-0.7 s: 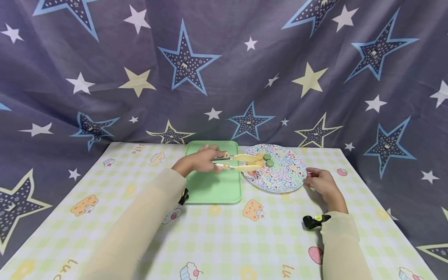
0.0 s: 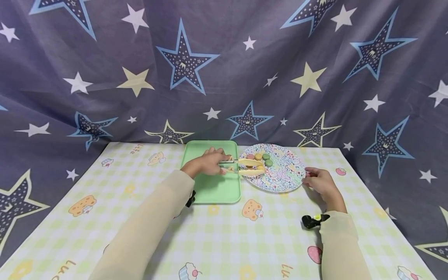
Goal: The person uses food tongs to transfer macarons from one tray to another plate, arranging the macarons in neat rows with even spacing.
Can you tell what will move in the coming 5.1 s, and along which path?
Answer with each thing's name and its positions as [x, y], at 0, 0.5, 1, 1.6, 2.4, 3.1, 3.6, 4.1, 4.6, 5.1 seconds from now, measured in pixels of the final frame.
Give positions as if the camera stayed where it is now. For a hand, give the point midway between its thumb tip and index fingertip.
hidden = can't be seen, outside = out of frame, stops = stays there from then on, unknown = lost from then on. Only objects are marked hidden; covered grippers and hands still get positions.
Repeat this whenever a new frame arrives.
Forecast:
yellow food tongs: [242, 166] [243, 168] [243, 168] [230, 165] [203, 166] [194, 169] [193, 169] [194, 169] [194, 165] [201, 157]
yellow macaron: hidden hidden hidden hidden [213, 167] [213, 167] [214, 168] [214, 167] [215, 163] [221, 156]
left hand: [224, 164] [225, 165] [224, 165] [212, 163] [186, 166] [175, 168] [176, 168] [178, 168] [178, 163] [184, 156]

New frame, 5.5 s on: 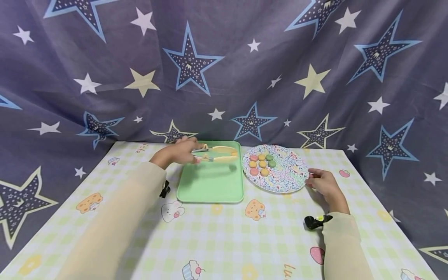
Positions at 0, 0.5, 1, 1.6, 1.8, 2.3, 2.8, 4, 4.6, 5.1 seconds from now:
yellow food tongs: [214, 154] [229, 156] [241, 158] [248, 161] [252, 162] [256, 165] [258, 166] [238, 155] [197, 148] [170, 147]
yellow macaron: [234, 154] [249, 157] [261, 160] [267, 163] [270, 164] [274, 168] [275, 169] stops
left hand: [198, 153] [212, 154] [222, 156] [231, 158] [234, 159] [240, 161] [241, 162] [223, 152] [183, 149] [156, 151]

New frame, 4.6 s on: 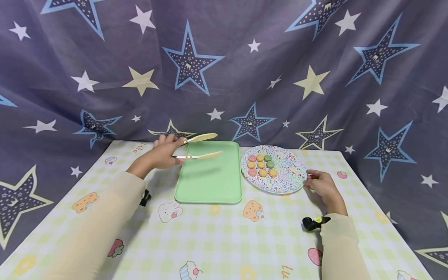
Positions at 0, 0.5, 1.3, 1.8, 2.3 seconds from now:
yellow food tongs: [195, 148] [169, 147] [152, 153] [156, 154] [163, 155]
left hand: [181, 149] [154, 151] [140, 161] [147, 160] [155, 162]

